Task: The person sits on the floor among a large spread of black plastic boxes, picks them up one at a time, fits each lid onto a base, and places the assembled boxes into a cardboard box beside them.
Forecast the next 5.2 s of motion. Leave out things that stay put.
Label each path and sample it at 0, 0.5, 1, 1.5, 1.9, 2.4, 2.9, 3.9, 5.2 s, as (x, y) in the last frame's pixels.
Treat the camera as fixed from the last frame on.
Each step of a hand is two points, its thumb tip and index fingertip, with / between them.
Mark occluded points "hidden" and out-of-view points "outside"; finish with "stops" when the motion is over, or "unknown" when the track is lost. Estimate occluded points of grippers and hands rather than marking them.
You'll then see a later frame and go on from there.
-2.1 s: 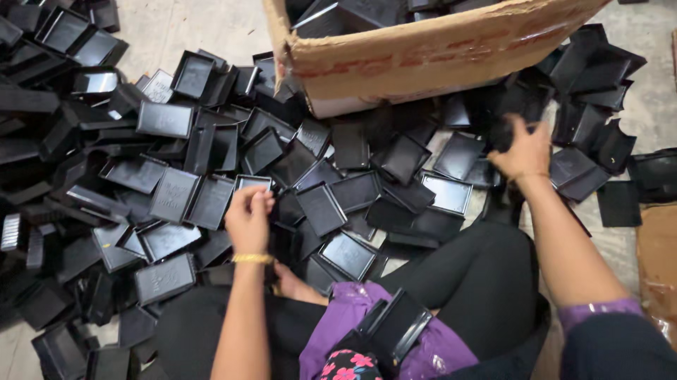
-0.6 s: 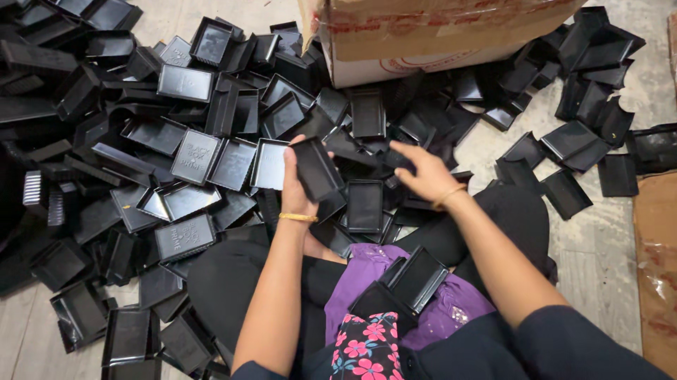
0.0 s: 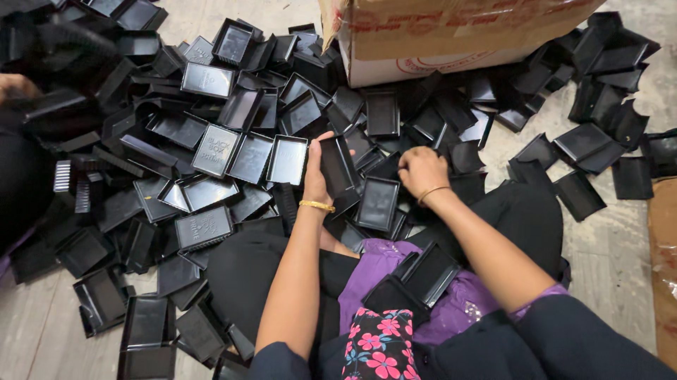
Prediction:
black plastic box base: (338, 167) (343, 169) (342, 172) (347, 182) (339, 174) hidden hidden hidden hidden
black plastic box lid: hidden (402, 154) (363, 161) (355, 176) (342, 165) hidden hidden hidden hidden
black plastic box base: hidden hidden hidden hidden hidden (322, 148) (320, 168) (333, 181) hidden
black plastic box lid: hidden hidden (387, 138) (387, 138) (387, 138) (381, 138) (338, 161) (338, 172) hidden
left hand: (314, 141)/(332, 133) (317, 140)/(339, 134) (316, 143)/(338, 139) (330, 143)/(345, 153) (304, 142)/(310, 152) (323, 156)/(305, 145) (298, 139)/(327, 133) (296, 142)/(315, 155) (292, 141)/(312, 136)
right hand: (401, 172)/(403, 167) (415, 130)/(429, 120) (354, 185)/(370, 141) (354, 186)/(350, 175) (351, 186)/(360, 170) (379, 160)/(382, 141) (333, 178)/(350, 160) (345, 196)/(350, 174) (359, 143)/(362, 136)

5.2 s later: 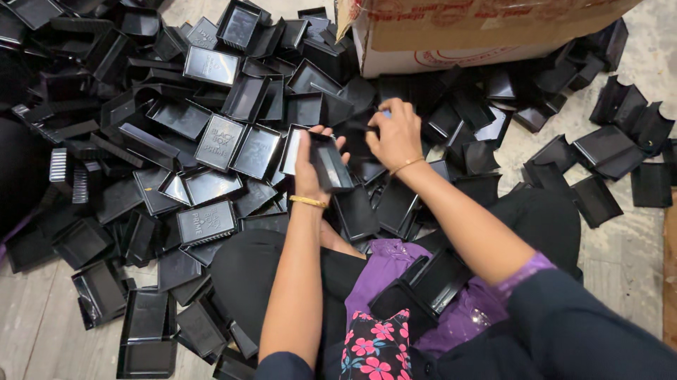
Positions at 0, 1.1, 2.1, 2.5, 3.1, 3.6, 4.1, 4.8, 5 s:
black plastic box base: (326, 161) (341, 178) hidden hidden hidden hidden hidden hidden hidden
black plastic box lid: (381, 118) (346, 168) hidden hidden hidden hidden hidden hidden hidden
black plastic box base: hidden hidden (329, 130) (331, 157) (334, 161) (336, 166) (334, 176) hidden hidden
black plastic box lid: hidden hidden hidden (364, 103) (379, 127) (343, 162) (338, 167) hidden hidden
black plastic box base: hidden hidden hidden hidden hidden hidden hidden (322, 153) (313, 127)
left hand: (298, 133)/(318, 129) (301, 139)/(316, 149) (307, 132)/(287, 107) (300, 128)/(323, 115) (306, 130)/(332, 121) (316, 132)/(344, 127) (299, 134)/(312, 144) (313, 151)/(292, 127) (305, 140)/(281, 111)
right hand: (367, 137)/(371, 130) (347, 194)/(355, 175) (367, 169)/(359, 159) (370, 114)/(383, 96) (372, 153)/(396, 109) (344, 179)/(351, 155) (343, 199)/(354, 180) (359, 172)/(360, 169) (365, 173)/(370, 161)

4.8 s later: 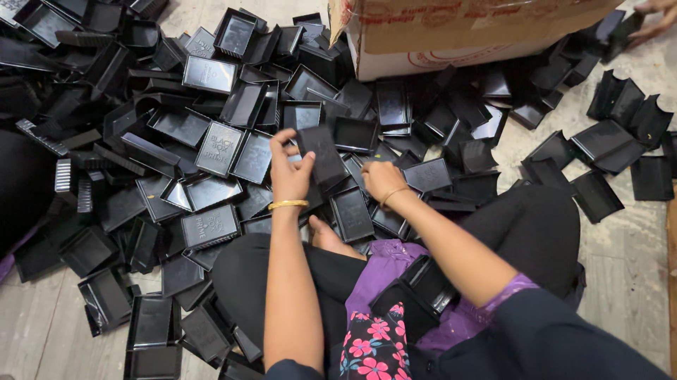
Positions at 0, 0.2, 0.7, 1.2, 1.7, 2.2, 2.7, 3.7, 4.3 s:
black plastic box base: (322, 156) (311, 131) (320, 158) (334, 154) (325, 177) hidden hidden hidden hidden
black plastic box lid: hidden hidden (376, 138) (347, 153) (328, 167) hidden hidden hidden hidden
black plastic box base: hidden hidden hidden hidden hidden hidden hidden (319, 171) (353, 167)
black plastic box lid: hidden hidden hidden hidden hidden hidden (375, 130) (326, 164) (369, 157)
left hand: (312, 155)/(291, 131) (303, 144)/(279, 116) (285, 130)/(317, 124) (311, 135)/(331, 122) (284, 139)/(303, 149) (305, 164)/(309, 164) (329, 155)/(309, 138) (329, 147)/(339, 131) (325, 139)/(336, 115)
right hand: (359, 174)/(360, 171) (365, 175)/(370, 163) (376, 162)/(392, 155) (330, 184)/(352, 153) (339, 196)/(346, 175) (388, 81)/(388, 68) (391, 129)/(392, 109) (312, 181)/(343, 146) (382, 161)/(362, 136)

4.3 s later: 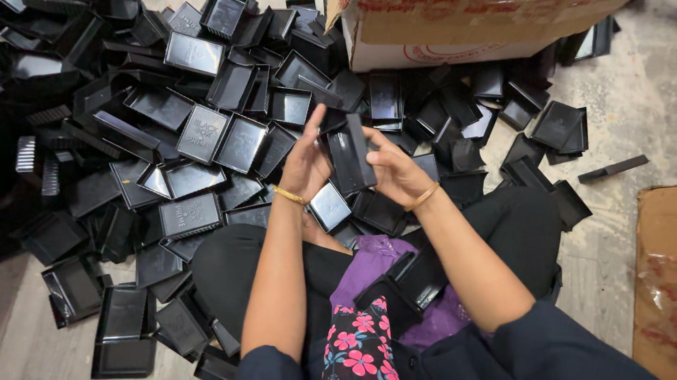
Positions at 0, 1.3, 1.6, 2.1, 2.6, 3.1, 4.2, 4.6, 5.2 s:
black plastic box base: (343, 160) (326, 177) (424, 27) hidden hidden hidden hidden hidden hidden
black plastic box lid: (359, 151) (330, 168) (424, 19) hidden hidden hidden hidden hidden hidden
black plastic box lid: hidden hidden hidden (526, 180) (500, 174) (496, 154) hidden hidden hidden
left hand: (315, 130)/(326, 106) (284, 130)/(308, 151) (306, 130)/(313, 132) (319, 152)/(319, 149) (317, 158)/(321, 155) (323, 155)/(325, 152) (331, 154)/(333, 151) (327, 156)/(328, 154) (369, 196)/(355, 180)
right hand: (372, 155)/(353, 129) (333, 193)/(340, 169) (462, 35)/(454, 43) (529, 209)/(567, 163) (508, 205)/(501, 194) (499, 160)/(501, 137) (471, 219)/(467, 193) (488, 170)/(477, 154) (429, 211)/(431, 168)

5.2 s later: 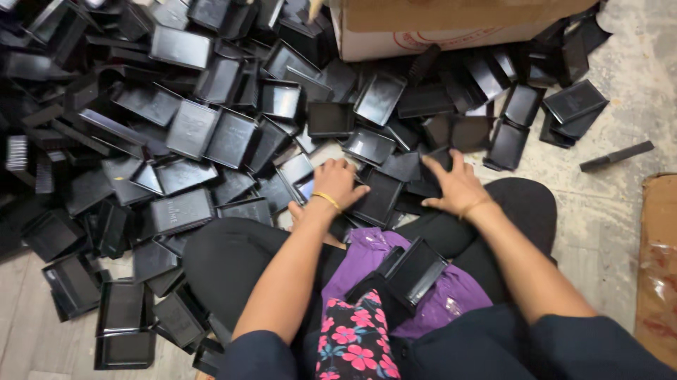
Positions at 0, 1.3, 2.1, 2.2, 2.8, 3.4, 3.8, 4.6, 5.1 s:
black plastic box lid: hidden (354, 165) (352, 159) (353, 157) (339, 160) hidden hidden hidden hidden
black plastic box base: hidden hidden hidden hidden hidden hidden (375, 158) (323, 155) (252, 138)
left hand: (367, 188)/(353, 172) (341, 151)/(344, 130) (326, 128)/(350, 121) (330, 128)/(353, 121) (296, 126)/(311, 139) (306, 119)/(322, 121) (359, 152)/(356, 138) (305, 122)/(312, 111) (192, 125)/(220, 108)
right hand: (428, 202)/(429, 158) (353, 189)/(362, 140) (352, 182)/(364, 146) (350, 182)/(362, 147) (338, 186)/(349, 168) (407, 187)/(400, 151) (388, 181)/(384, 169) (343, 168)/(364, 142) (359, 154)/(377, 114)

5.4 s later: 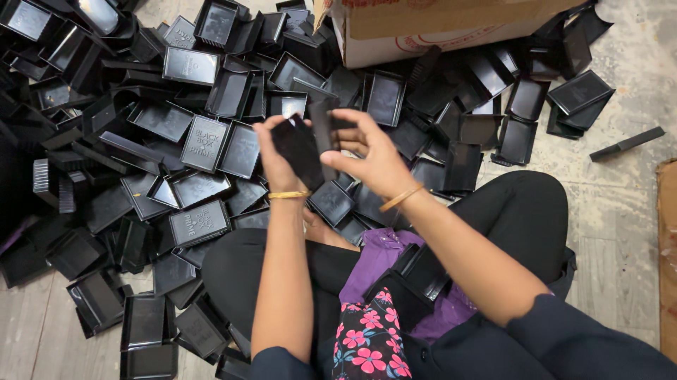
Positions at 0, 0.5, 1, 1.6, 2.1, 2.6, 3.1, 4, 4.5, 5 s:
black plastic box base: (297, 151) (321, 156) (329, 174) (349, 120) (359, 126) hidden hidden hidden hidden hidden
black plastic box lid: (323, 137) (331, 151) (333, 166) (352, 103) (362, 113) hidden hidden hidden hidden hidden
black plastic box base: hidden hidden hidden hidden hidden hidden (323, 178) (316, 154) (338, 167) (340, 171)
black plastic box lid: hidden hidden hidden hidden hidden hidden hidden (397, 188) (371, 140) (350, 170)
left hand: (254, 129)/(281, 120) (287, 127)/(313, 117) (298, 129)/(303, 144) (305, 130)/(305, 117) (338, 150)/(335, 129) (310, 160)/(313, 152) (303, 155)/(309, 147) (307, 147)/(308, 126) (310, 133)/(334, 125) (321, 142)/(340, 133)
right hand: (328, 161)/(337, 114) (329, 175)/(336, 136) (335, 192)/(343, 167) (374, 130)/(373, 100) (390, 114)/(402, 105) (401, 187)/(374, 158) (372, 220)/(366, 175) (404, 186)/(416, 179) (367, 166)/(382, 147) (340, 193)/(355, 157)

